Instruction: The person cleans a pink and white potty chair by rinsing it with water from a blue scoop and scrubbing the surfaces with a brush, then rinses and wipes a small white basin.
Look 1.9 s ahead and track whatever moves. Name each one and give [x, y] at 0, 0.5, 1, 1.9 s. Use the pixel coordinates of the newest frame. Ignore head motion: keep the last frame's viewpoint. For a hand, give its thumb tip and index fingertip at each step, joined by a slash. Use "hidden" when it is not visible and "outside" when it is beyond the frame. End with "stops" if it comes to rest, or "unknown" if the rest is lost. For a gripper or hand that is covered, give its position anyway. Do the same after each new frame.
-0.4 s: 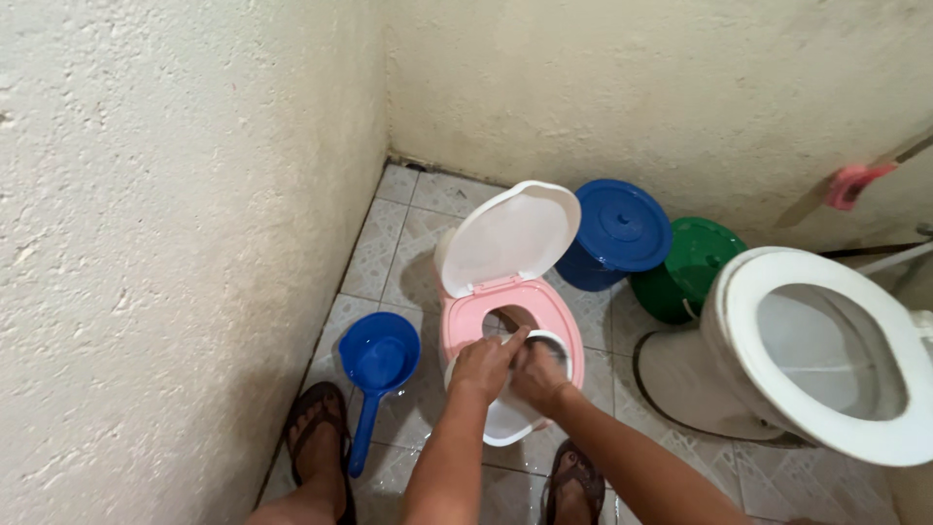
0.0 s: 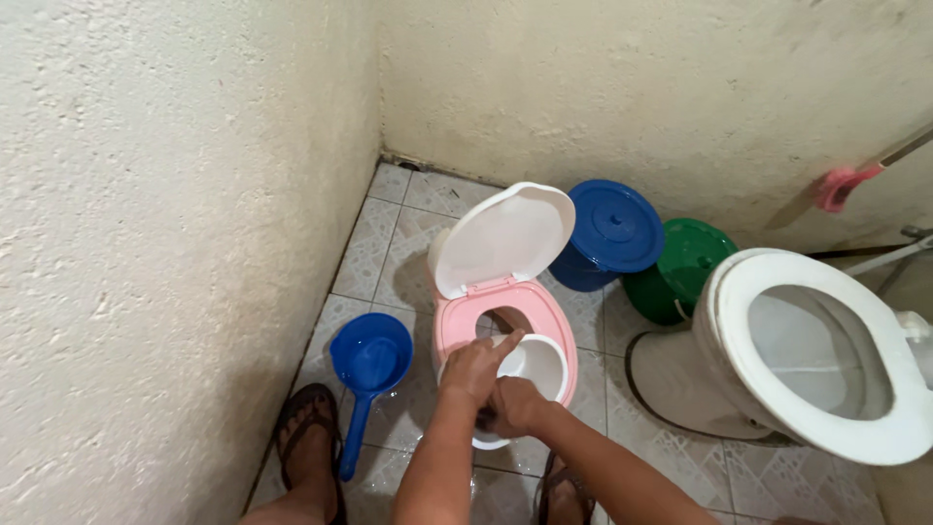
small white basin: [513, 388] [499, 388] [486, 380] [498, 399]
dark scrubbing brush: [487, 417] [495, 359] [478, 351] hidden
left hand: [487, 358]/[521, 329] [462, 359]/[490, 328] [442, 364]/[451, 335] [465, 370]/[486, 344]
right hand: [496, 418]/[497, 409] [502, 393]/[498, 385] [470, 377]/[474, 367] [508, 412]/[507, 407]

